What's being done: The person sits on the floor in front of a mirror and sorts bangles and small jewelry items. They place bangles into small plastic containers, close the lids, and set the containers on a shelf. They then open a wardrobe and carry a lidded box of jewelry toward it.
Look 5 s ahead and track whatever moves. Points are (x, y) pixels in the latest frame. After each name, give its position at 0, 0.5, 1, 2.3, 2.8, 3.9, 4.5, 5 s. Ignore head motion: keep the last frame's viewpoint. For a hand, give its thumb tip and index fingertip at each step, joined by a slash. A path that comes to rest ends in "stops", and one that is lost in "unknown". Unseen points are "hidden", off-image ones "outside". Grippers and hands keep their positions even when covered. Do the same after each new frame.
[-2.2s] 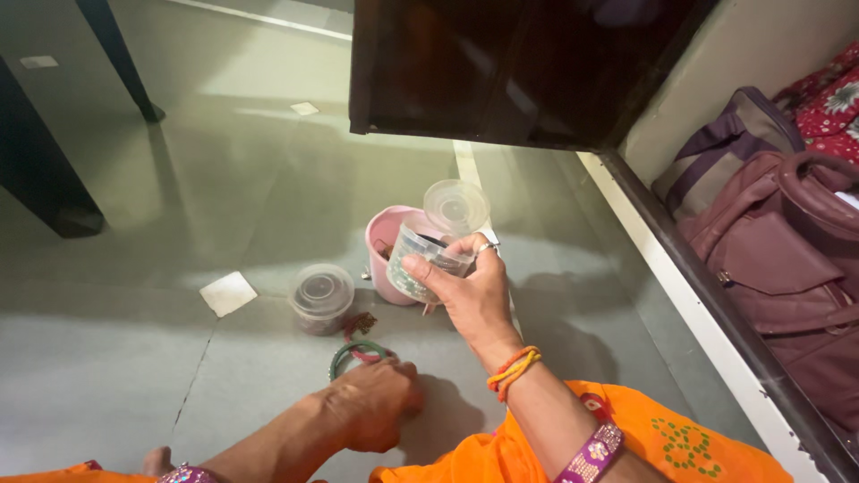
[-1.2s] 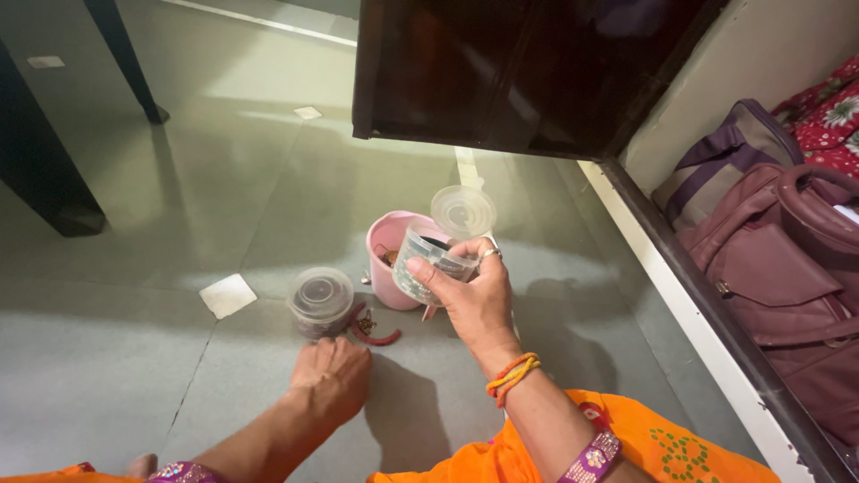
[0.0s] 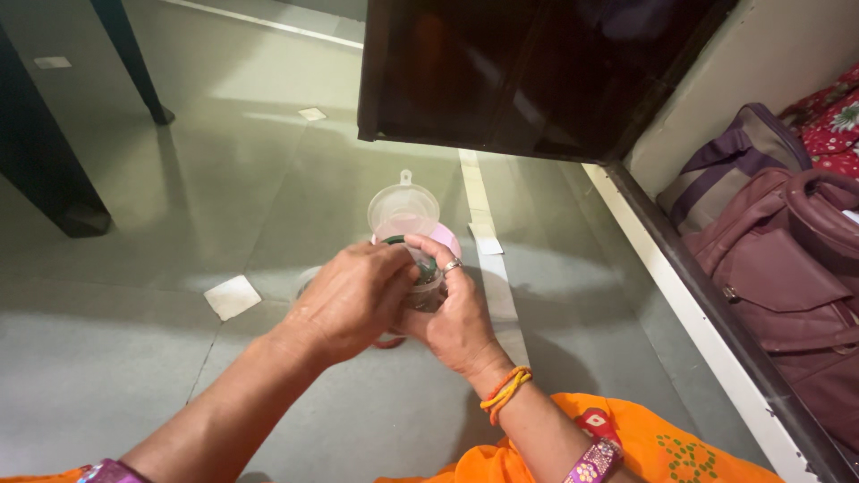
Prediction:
clear plastic bangle container with hinged lid: (417, 279) (412, 284) (414, 280) (401, 279) (416, 273) (400, 275) (405, 271) (405, 278)
left hand: (410, 274)/(402, 278) (394, 241)/(388, 237) (401, 249)/(394, 226) (389, 225)/(401, 212) (414, 240)/(412, 216) (402, 239)/(397, 226) (412, 246)/(406, 215) (403, 238)/(397, 235)
right hand: (382, 311)/(403, 240) (383, 305)/(411, 278) (386, 295)/(416, 229) (398, 299)/(419, 230) (424, 270)/(449, 225) (416, 269)/(418, 222) (429, 257)/(426, 231) (424, 263)/(425, 237)

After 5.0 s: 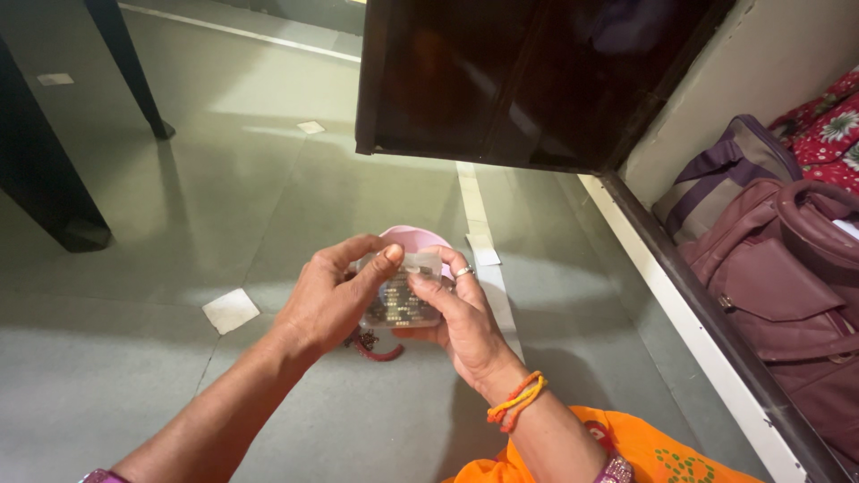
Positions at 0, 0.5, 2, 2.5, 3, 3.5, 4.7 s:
clear plastic bangle container with hinged lid: (401, 291) (389, 298) (399, 298) (385, 316) (385, 303) (386, 297) (407, 281)
left hand: (399, 252)/(394, 248) (408, 268)/(393, 258) (402, 286)/(399, 253) (395, 342)/(375, 278) (398, 326)/(377, 264) (395, 317)/(381, 252) (415, 285)/(393, 233)
right hand: (420, 276)/(421, 250) (408, 295)/(411, 259) (420, 280)/(420, 256) (405, 307)/(400, 268) (394, 302)/(398, 263) (397, 301)/(400, 254) (383, 316)/(413, 242)

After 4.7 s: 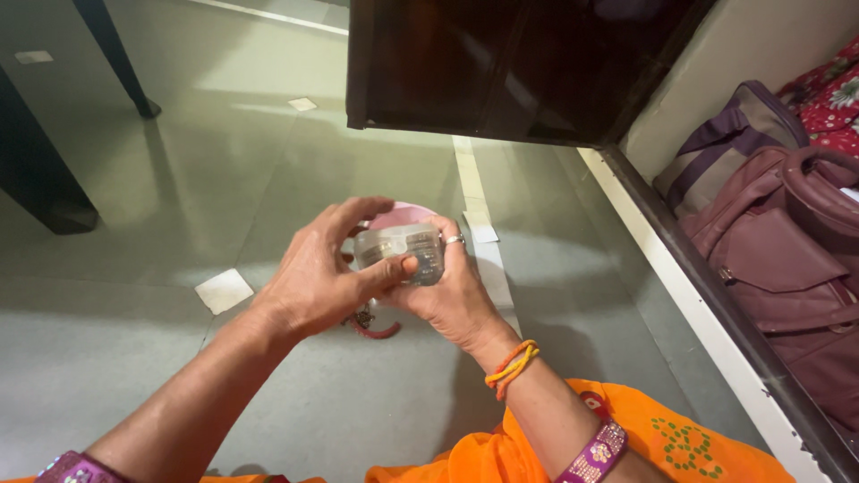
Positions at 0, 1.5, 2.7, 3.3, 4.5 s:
clear plastic bangle container with hinged lid: (400, 256) (404, 274) (416, 243) (539, 218) outside
left hand: (408, 259)/(385, 208) (394, 255)/(391, 245) (396, 211)/(391, 173) (486, 213)/(466, 126) outside
right hand: (376, 292)/(406, 217) (391, 284)/(410, 233) (417, 254)/(430, 191) (545, 226)/(531, 147) outside

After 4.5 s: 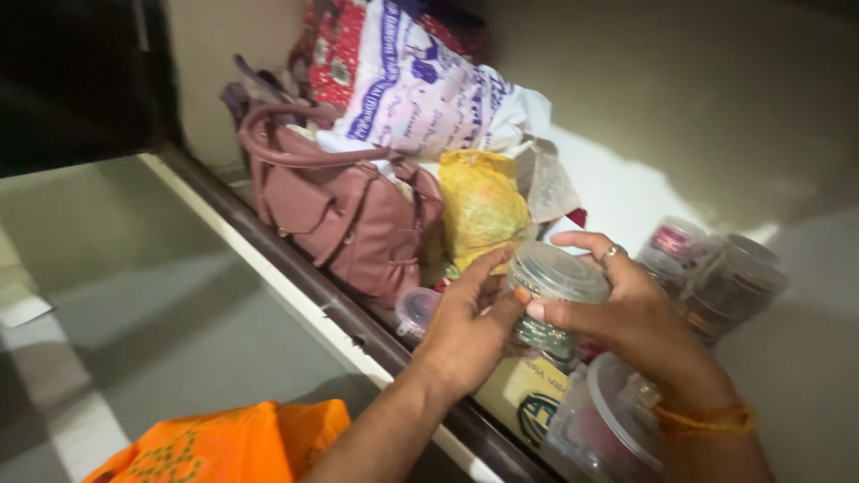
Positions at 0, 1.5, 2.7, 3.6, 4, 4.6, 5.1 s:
clear plastic bangle container with hinged lid: (556, 298) (665, 332) hidden (654, 328) (654, 328) hidden hidden
round dark pink container: hidden (598, 326) (601, 333) (614, 293) (570, 268) (39, 250) outside
round pink lid: hidden (604, 315) (605, 322) (622, 279) (580, 253) (108, 218) outside
left hand: (523, 298)/(513, 255) (543, 396)/(495, 374) (505, 374)/(502, 353) (508, 393)/(505, 392) (524, 377)/(501, 336) (70, 317)/(60, 236) outside
right hand: (541, 310)/(554, 251) (635, 326)/(647, 311) (567, 324)/(566, 319) (596, 294)/(588, 287) (550, 270)/(548, 239) (50, 292)/(38, 168) outside

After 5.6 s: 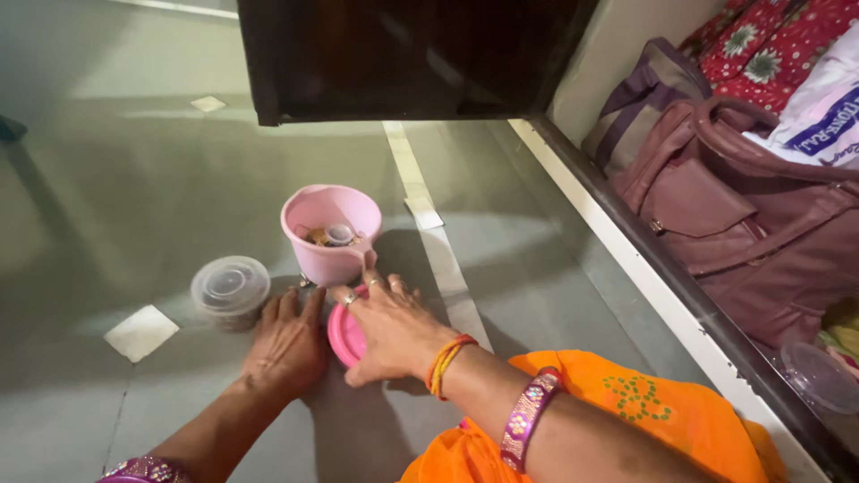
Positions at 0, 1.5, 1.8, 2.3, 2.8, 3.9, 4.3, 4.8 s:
round dark pink container: (365, 333) (390, 337) stops
round pink lid: (357, 327) (438, 323) (462, 302) (454, 305) (439, 313) (435, 314) (440, 317) (446, 315)
left hand: (324, 332)/(317, 282) (321, 297)/(310, 289) (405, 334)/(402, 322) (329, 307)/(337, 287) (298, 307)/(295, 276) (330, 322)/(339, 298) (316, 341)/(331, 330) (307, 297)/(311, 307)
right hand: (357, 384)/(337, 289) (414, 365)/(401, 310) (435, 339)/(429, 296) (423, 340)/(419, 298) (408, 352)/(401, 306) (406, 353)/(397, 304) (410, 359)/(400, 303) (414, 356)/(404, 292)

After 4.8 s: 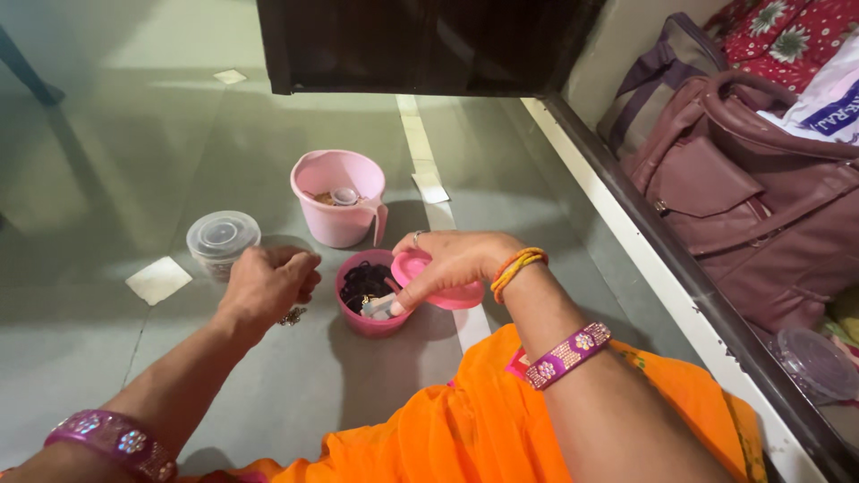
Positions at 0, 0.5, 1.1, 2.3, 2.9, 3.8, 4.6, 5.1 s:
round pink lid: (438, 279) (435, 273) (431, 271) (428, 274) (425, 269) (411, 265) stops
light pink plastic mug: (338, 197) (338, 197) (338, 197) (338, 197) (333, 211) (324, 218) stops
left hand: (310, 257)/(314, 268) (323, 240)/(334, 239) (327, 192)/(332, 180) (343, 214)/(332, 216) (329, 208)/(332, 207) (295, 314)/(281, 303) (304, 302)/(307, 290) (293, 286)/(290, 287)
right hand: (403, 313)/(401, 258) (399, 307)/(400, 252) (394, 303)/(399, 247) (391, 303)/(400, 253) (388, 303)/(389, 256) (372, 289)/(376, 246) stops

